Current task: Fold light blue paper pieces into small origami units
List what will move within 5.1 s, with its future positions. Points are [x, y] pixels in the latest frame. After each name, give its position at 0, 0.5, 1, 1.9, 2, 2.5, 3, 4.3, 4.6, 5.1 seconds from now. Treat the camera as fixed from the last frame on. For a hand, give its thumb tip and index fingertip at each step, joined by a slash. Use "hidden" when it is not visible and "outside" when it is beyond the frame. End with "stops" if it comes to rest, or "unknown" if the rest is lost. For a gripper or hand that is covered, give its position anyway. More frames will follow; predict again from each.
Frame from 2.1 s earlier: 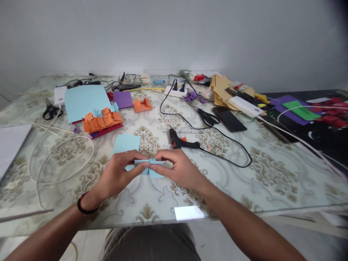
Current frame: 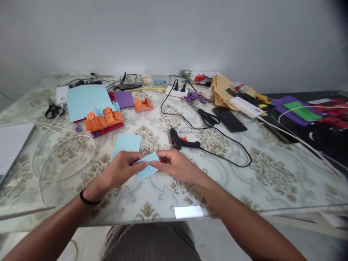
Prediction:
light blue folded origami paper: [147, 166] [147, 165] [146, 158] [145, 156] [144, 156] [145, 157] [146, 157] [147, 168] [148, 172] [152, 166]
left hand: [148, 161]/[141, 171] [149, 161]/[142, 171] [145, 157]/[134, 169] [146, 154]/[144, 162] [145, 153]/[143, 162] [145, 155]/[140, 165] [145, 156]/[139, 165] [149, 163]/[139, 175] [150, 167]/[137, 176] [150, 163]/[137, 174]
right hand: [149, 164]/[156, 169] [148, 168]/[154, 170] [148, 161]/[155, 165] [149, 161]/[151, 165] [148, 160]/[154, 167] [149, 161]/[154, 165] [150, 161]/[155, 164] [151, 161]/[152, 167] [151, 164]/[152, 169] [152, 162]/[152, 163]

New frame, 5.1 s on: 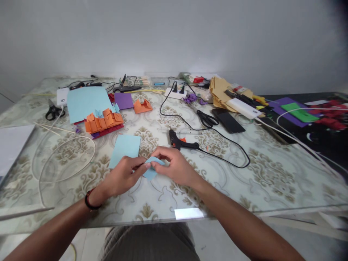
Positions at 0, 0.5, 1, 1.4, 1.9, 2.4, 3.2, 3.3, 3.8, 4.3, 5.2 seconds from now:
light blue folded origami paper: [151, 167] [150, 165] [150, 169] [141, 152] [149, 154] [145, 157] [144, 162] [146, 165] stops
left hand: [149, 164]/[137, 174] [148, 164]/[135, 174] [148, 166]/[133, 176] [137, 154]/[134, 164] [135, 152]/[146, 142] unknown
right hand: [151, 163]/[151, 163] [151, 164]/[151, 161] [153, 166]/[154, 165] [162, 154]/[164, 156] [152, 159]/[159, 164] [149, 166]/[156, 169] [153, 165]/[154, 164] [151, 164]/[154, 164] [151, 164]/[154, 163] [150, 163]/[153, 164] [150, 164]/[155, 166]

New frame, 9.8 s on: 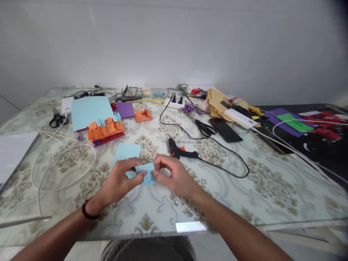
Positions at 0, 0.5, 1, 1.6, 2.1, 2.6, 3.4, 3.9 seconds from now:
left hand: [145, 171]/[144, 176] [146, 172]/[144, 178] [147, 173]/[144, 178] [145, 167]/[142, 167] [147, 169]/[142, 159] [148, 170]/[145, 163] [146, 170]/[137, 178] [146, 173]/[139, 180]

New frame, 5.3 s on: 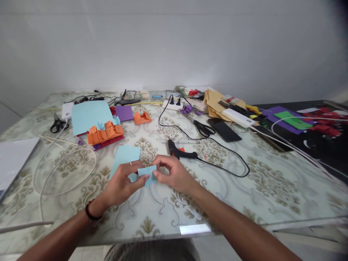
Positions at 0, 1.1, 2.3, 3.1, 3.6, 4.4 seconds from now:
light blue folded origami paper: [147, 174] [147, 172] [152, 169] [150, 168] [151, 165] [153, 174]
left hand: [148, 175]/[146, 181] [146, 168]/[147, 174] [147, 175]/[151, 168] [144, 173]/[151, 170] [146, 174]/[145, 172] [147, 177]/[148, 179]
right hand: [153, 173]/[155, 172] [151, 169]/[150, 166] [157, 171]/[155, 167] [157, 174]/[154, 168] [156, 170]/[156, 166] [154, 182]/[152, 176]

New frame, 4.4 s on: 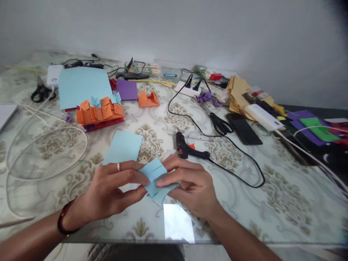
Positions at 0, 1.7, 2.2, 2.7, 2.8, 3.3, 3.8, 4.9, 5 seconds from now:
light blue folded origami paper: [157, 181] [151, 193] [154, 197] [153, 200] [153, 200] [155, 185] [154, 170] stops
left hand: [148, 183]/[150, 187] [135, 196]/[148, 193] unknown
right hand: [157, 189]/[156, 185] [163, 188]/[160, 189] [161, 189]/[163, 182] [162, 191]/[161, 190] [163, 190]/[161, 190] [159, 187]/[160, 186] [158, 176]/[159, 180] [153, 174]/[155, 181] [153, 175]/[155, 182]

